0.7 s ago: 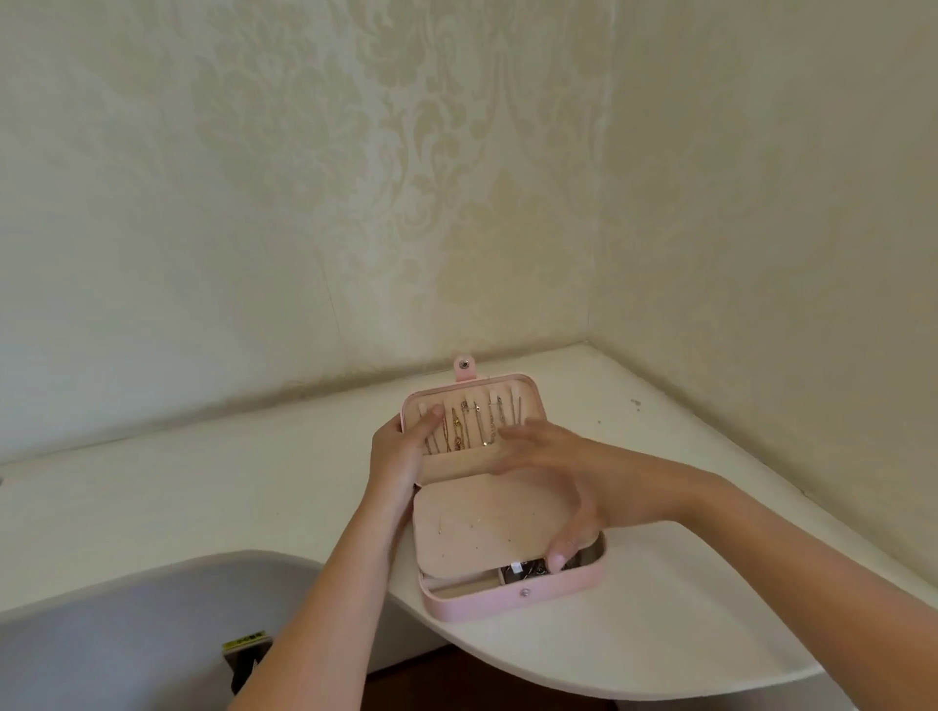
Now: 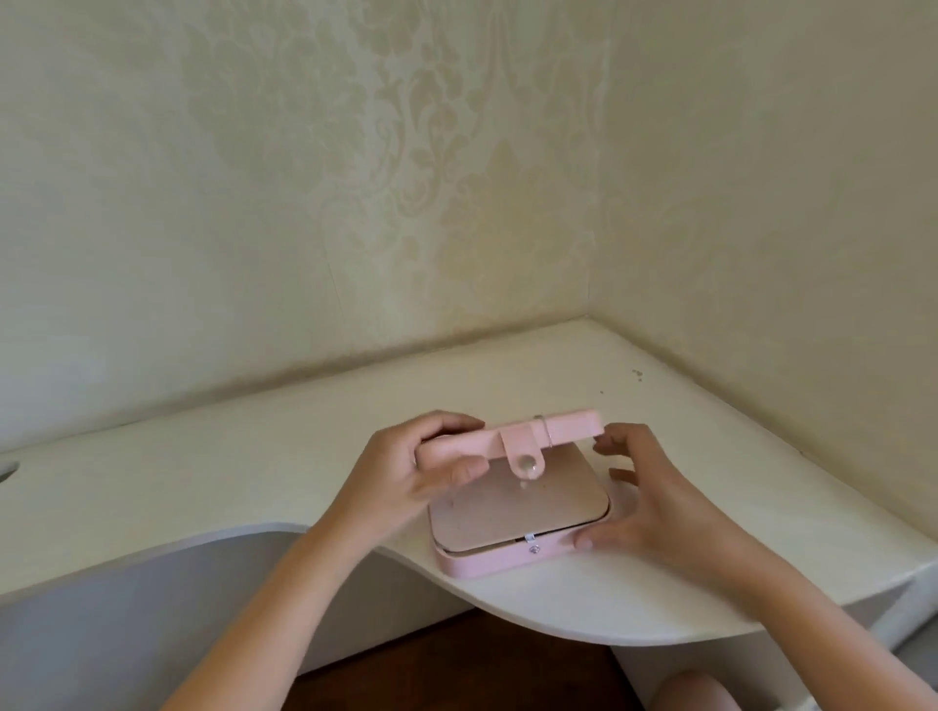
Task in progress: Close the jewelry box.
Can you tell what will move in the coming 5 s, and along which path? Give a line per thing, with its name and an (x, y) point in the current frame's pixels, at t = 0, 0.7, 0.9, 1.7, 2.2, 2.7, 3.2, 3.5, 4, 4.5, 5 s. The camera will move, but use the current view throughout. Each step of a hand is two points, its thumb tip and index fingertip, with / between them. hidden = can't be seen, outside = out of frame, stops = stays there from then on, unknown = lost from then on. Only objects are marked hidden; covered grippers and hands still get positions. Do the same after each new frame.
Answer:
pink jewelry box: (516, 498) (519, 475) (519, 476) (516, 465) (518, 463) (515, 455) (506, 446) stops
thin chain bracelet: (544, 428) (544, 428) (544, 428) (560, 486) (577, 476) (563, 383) (527, 332) (506, 287) (499, 339) (486, 372) hidden
left hand: (487, 463)/(485, 427) (538, 546)/(510, 405) (503, 551)/(512, 407) (539, 508)/(540, 455) (538, 488)/(529, 477) (499, 341)/(487, 358) (466, 309)/(465, 326) (458, 318)/(460, 334) (458, 317)/(461, 330) (461, 313)/(461, 330) (476, 320)/(472, 332)
right hand: (575, 548)/(592, 442) (561, 529)/(539, 450) (557, 529)/(540, 454) (555, 499)/(558, 509) (588, 465)/(568, 450) (572, 379)/(576, 363) (531, 316)/(536, 305) (513, 253)/(516, 243) (504, 323)/(504, 311) (487, 378)/(489, 382) (536, 430)/(561, 423)

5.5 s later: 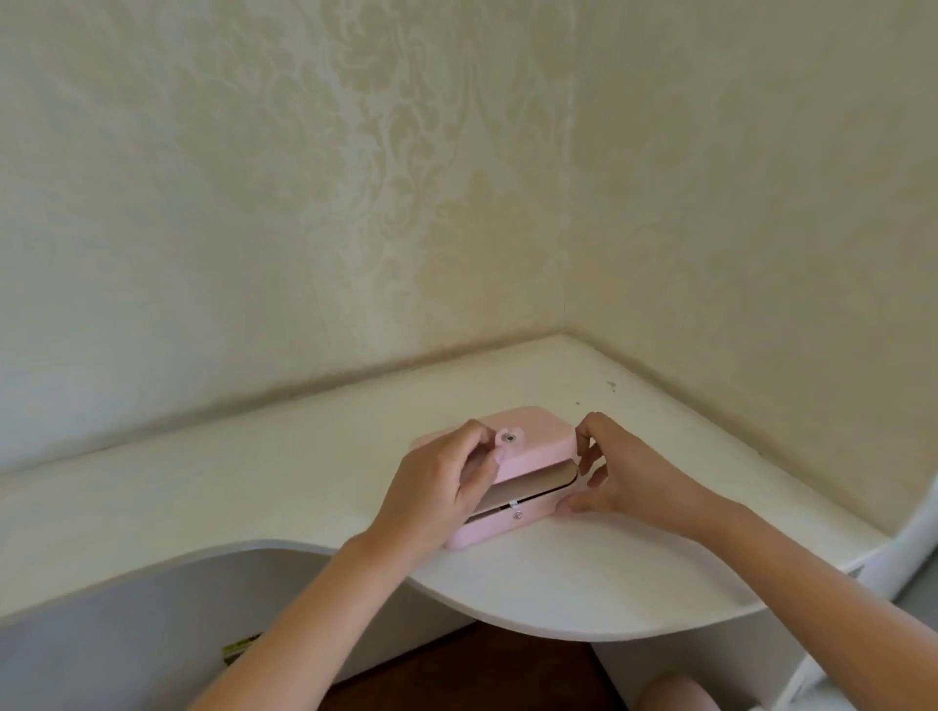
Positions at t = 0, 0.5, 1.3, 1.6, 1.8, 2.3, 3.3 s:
pink jewelry box: (498, 476) (496, 472) (496, 477) (496, 477) (499, 473) (513, 361) (545, 339)
left hand: (501, 448)/(491, 457) (518, 537)/(517, 463) (528, 527)/(496, 410) (532, 529)/(500, 408) (507, 526)/(477, 407) (530, 386)/(493, 324) (562, 355)/(546, 314)
right hand: (557, 510)/(578, 456) (537, 504)/(519, 435) (544, 510)/(530, 436) (543, 508)/(529, 434) (551, 497)/(535, 430) (577, 365)/(582, 356) (585, 373)/(577, 378)

